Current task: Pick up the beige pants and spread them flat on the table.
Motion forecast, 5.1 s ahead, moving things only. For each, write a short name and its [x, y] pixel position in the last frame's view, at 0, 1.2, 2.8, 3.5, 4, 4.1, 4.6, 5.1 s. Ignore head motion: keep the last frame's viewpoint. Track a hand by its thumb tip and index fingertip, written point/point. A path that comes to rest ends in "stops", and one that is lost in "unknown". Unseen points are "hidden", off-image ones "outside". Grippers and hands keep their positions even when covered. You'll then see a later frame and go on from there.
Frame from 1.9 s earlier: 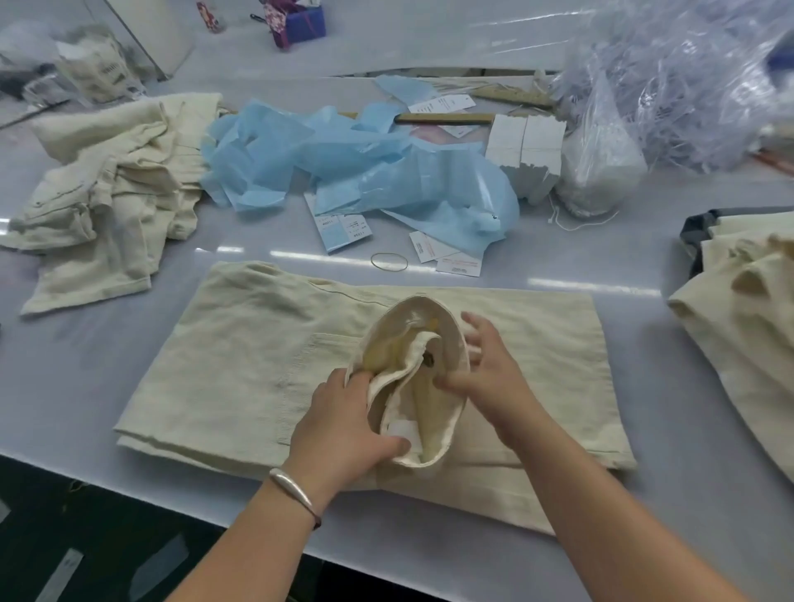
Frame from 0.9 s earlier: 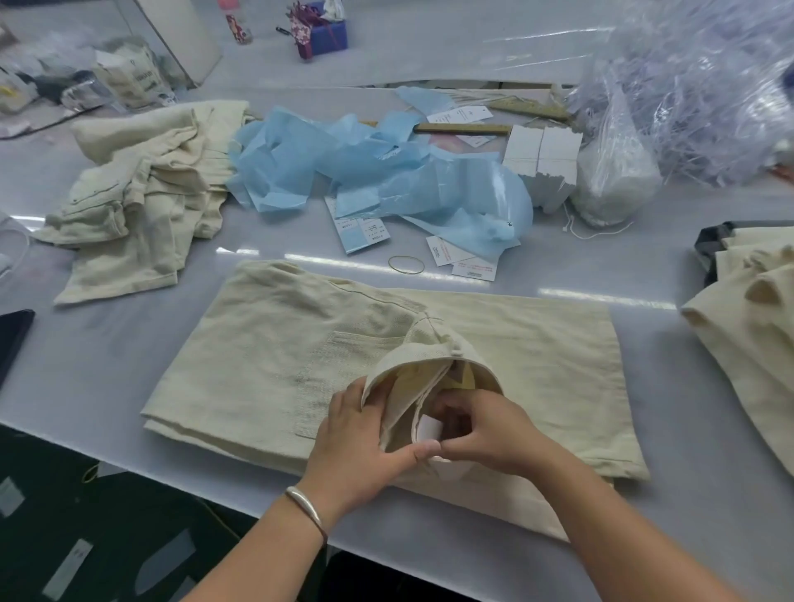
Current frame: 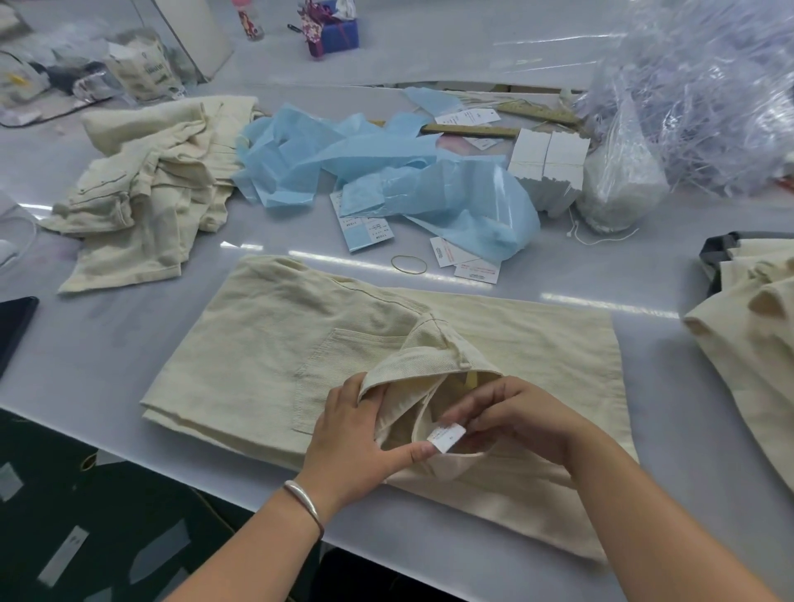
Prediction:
beige pants: [395, 387] [190, 153] stops
long blue label backing strip: [360, 171] [360, 171] [244, 156] [251, 168] [207, 134] [231, 153] [252, 179] [252, 180]
left hand: [435, 445]/[390, 376] [292, 252]/[297, 250] [197, 234]/[219, 217] [219, 185]/[233, 182] [104, 88]/[104, 65] [114, 94]/[99, 73] [184, 182]/[165, 162] [240, 160]/[235, 164]
right hand: [470, 433]/[443, 424] [345, 240]/[332, 227] [229, 249]/[220, 200] [225, 246]/[187, 226] [271, 173]/[293, 164] [276, 170]/[302, 168] [276, 158]/[316, 154] [281, 186]/[275, 183]

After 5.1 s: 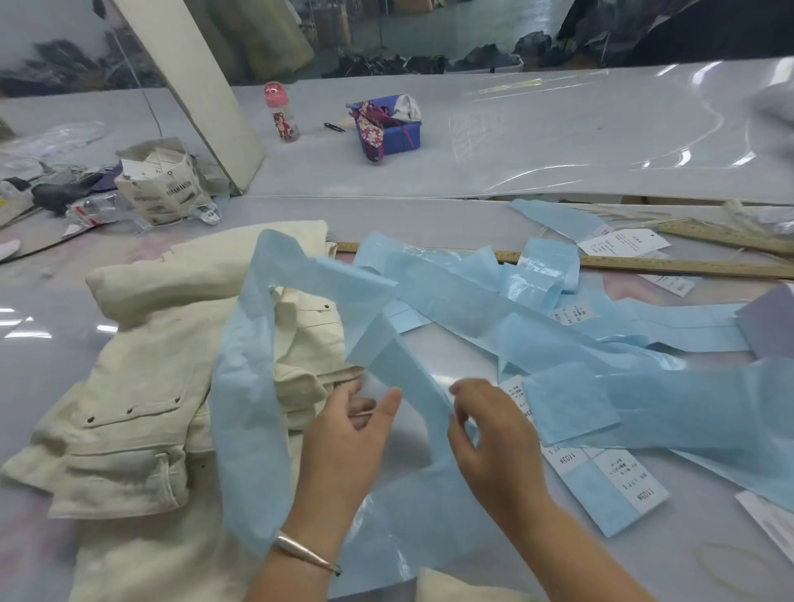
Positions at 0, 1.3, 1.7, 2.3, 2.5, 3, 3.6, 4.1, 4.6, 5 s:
long blue label backing strip: [385, 385] [387, 371] [394, 392] [404, 411] [408, 413] [430, 430] [421, 436] [423, 433] [400, 426] [372, 390]
small white size sticker: hidden hidden hidden [470, 343] [480, 343] [503, 341] [474, 367] [466, 385] [545, 362] [651, 465]
left hand: [403, 389]/[372, 377] [430, 360]/[432, 354] [372, 300]/[387, 279] [423, 415]/[446, 374] [410, 363]/[426, 338] [466, 464]/[477, 388] [438, 339]/[448, 344] [431, 343]/[440, 351] [416, 309]/[374, 279] [613, 442]/[634, 456]
right hand: [461, 415]/[460, 418] [472, 302]/[461, 309] [465, 456]/[448, 438] [468, 375]/[474, 371] [473, 376]/[475, 377] [476, 355]/[472, 299] [460, 352]/[460, 332] [477, 364]/[476, 368] [555, 352]/[552, 334] [684, 464]/[687, 421]

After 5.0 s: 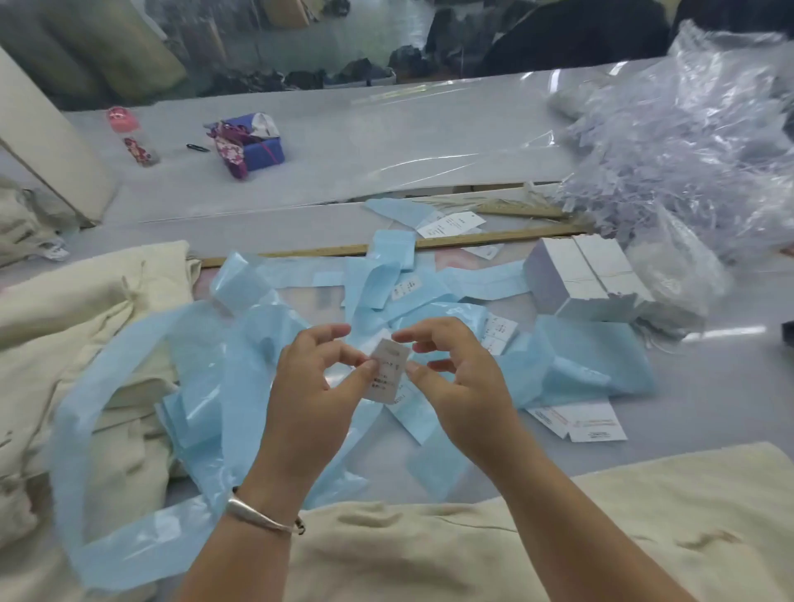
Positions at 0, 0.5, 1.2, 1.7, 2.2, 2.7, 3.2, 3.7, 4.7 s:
long blue label backing strip: [254, 397] [254, 397] [273, 371] [287, 378] stops
small white size sticker: [386, 371] [573, 348] hidden hidden [544, 320] [591, 299] [554, 432] [771, 582] [764, 592]
white printed hang tag: [555, 418] [555, 418] [555, 418] [548, 385] [565, 387] [643, 387] [690, 490] [685, 543] [715, 565]
left hand: [370, 364]/[372, 367] [627, 442]/[580, 351] [375, 331]/[284, 334] [468, 342]/[443, 282] [581, 399]/[550, 322] [648, 400]/[595, 308] [679, 513]/[550, 424] outside/[760, 600] outside/[739, 596]
right hand: [408, 365]/[396, 334] [670, 435]/[666, 430] [601, 390]/[604, 351] [544, 402]/[578, 328] [578, 384]/[588, 357] [660, 401]/[672, 316] [734, 507]/[767, 470] outside/[710, 503] outside/[733, 508]

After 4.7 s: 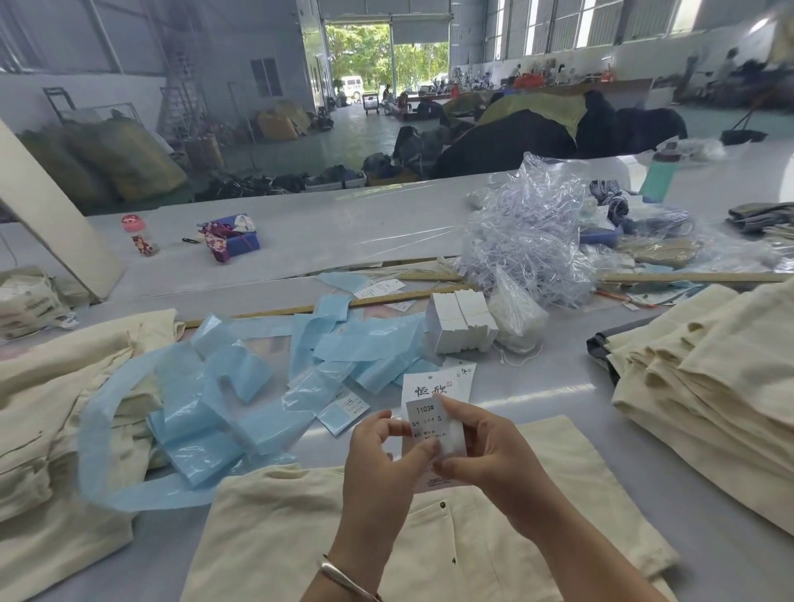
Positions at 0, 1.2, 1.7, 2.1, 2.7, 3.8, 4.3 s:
small white size sticker: [434, 428] [458, 452] [466, 437] [457, 437] [459, 428] [432, 468] [416, 490]
white printed hang tag: [437, 434] [460, 444] [472, 422] [463, 415] [456, 408] [434, 460] [417, 482]
thin white tag string: [519, 360] [519, 360] [519, 360] [510, 357] [470, 394] hidden [432, 413]
left hand: [434, 437]/[418, 427] [459, 458]/[434, 406] [460, 406]/[463, 412] [452, 408]/[454, 413] [447, 409]/[469, 408] [427, 421]/[444, 420] [427, 443]/[424, 423]
right hand: [440, 472]/[435, 399] [461, 412]/[465, 399] [525, 384]/[524, 380] [515, 364]/[513, 365] [468, 402]/[459, 386] [426, 435]/[412, 423] [434, 412]/[437, 430]

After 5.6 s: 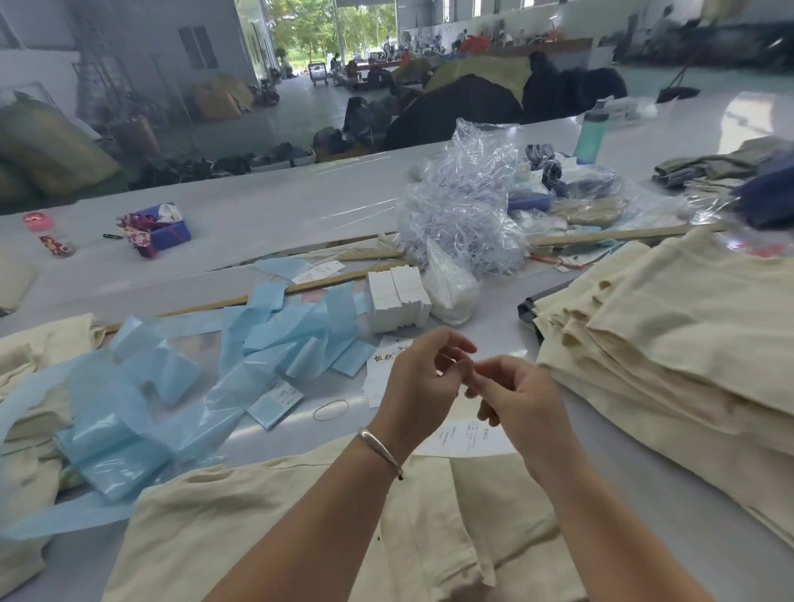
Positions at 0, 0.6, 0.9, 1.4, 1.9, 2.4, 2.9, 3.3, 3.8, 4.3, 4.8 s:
small white size sticker: [469, 436] [480, 406] [484, 393] [491, 374] stops
white printed hang tag: [465, 434] [499, 389] [511, 371] [487, 377] [487, 377] [487, 377] [487, 377] [466, 383] [462, 386] [466, 390] [468, 388]
thin white tag string: [468, 376] [490, 323] [425, 435] [422, 431] [417, 436] [417, 429] [442, 411] [443, 394] stops
left hand: [463, 360]/[471, 352] [422, 435]/[421, 423] [423, 432]/[420, 438] [417, 430]/[421, 431] [411, 436]/[419, 438] [414, 429]/[413, 432] [439, 405]/[440, 407] [443, 396]/[444, 399] [439, 398]/[440, 400] stops
right hand: [464, 369]/[466, 371] [492, 324]/[488, 325] [422, 429]/[422, 437] [431, 462]/[433, 464] [423, 474]/[429, 460] [428, 442]/[427, 451] [467, 409]/[461, 408] [448, 394]/[445, 399] stops

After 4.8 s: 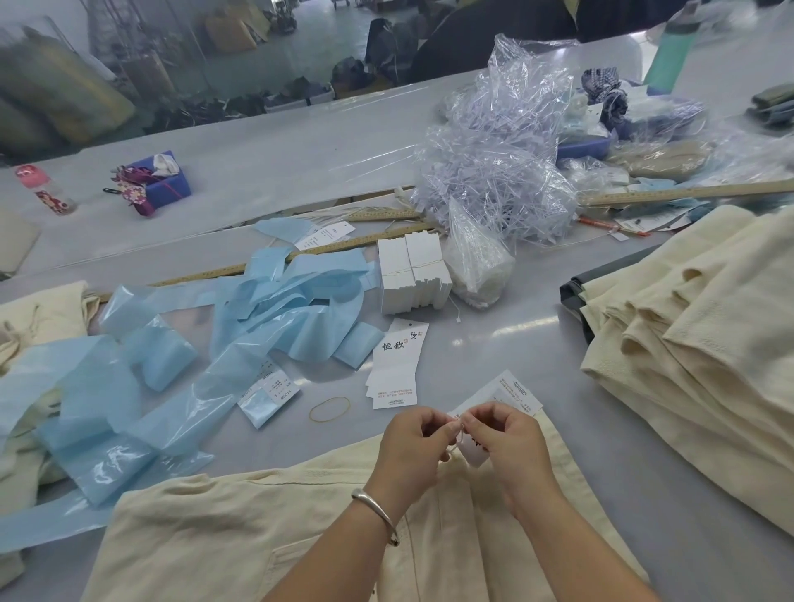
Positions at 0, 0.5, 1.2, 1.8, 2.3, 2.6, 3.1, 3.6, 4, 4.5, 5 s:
beige pants: [366, 521] [366, 521] [366, 521] [366, 521] [366, 521] [366, 521] [384, 570] outside hidden outside outside
small white size sticker: [524, 392] [524, 392] [524, 392] [524, 392] [524, 392] [524, 392] [460, 443] hidden hidden hidden hidden
white printed hang tag: [494, 410] [494, 415] [489, 418] [491, 417] [484, 424] [477, 434] [450, 454] outside hidden hidden hidden
left hand: [458, 419]/[459, 429] [450, 424]/[450, 435] [456, 417]/[457, 426] [459, 416]/[456, 427] [462, 424]/[446, 423] [317, 484]/[316, 486] outside [292, 523]/[232, 509] unknown
right hand: [463, 416]/[461, 421] [456, 418]/[455, 424] [458, 421]/[458, 420] [461, 418]/[459, 418] [467, 427]/[467, 427] [365, 506]/[366, 429] [319, 556]/[346, 489] outside unknown

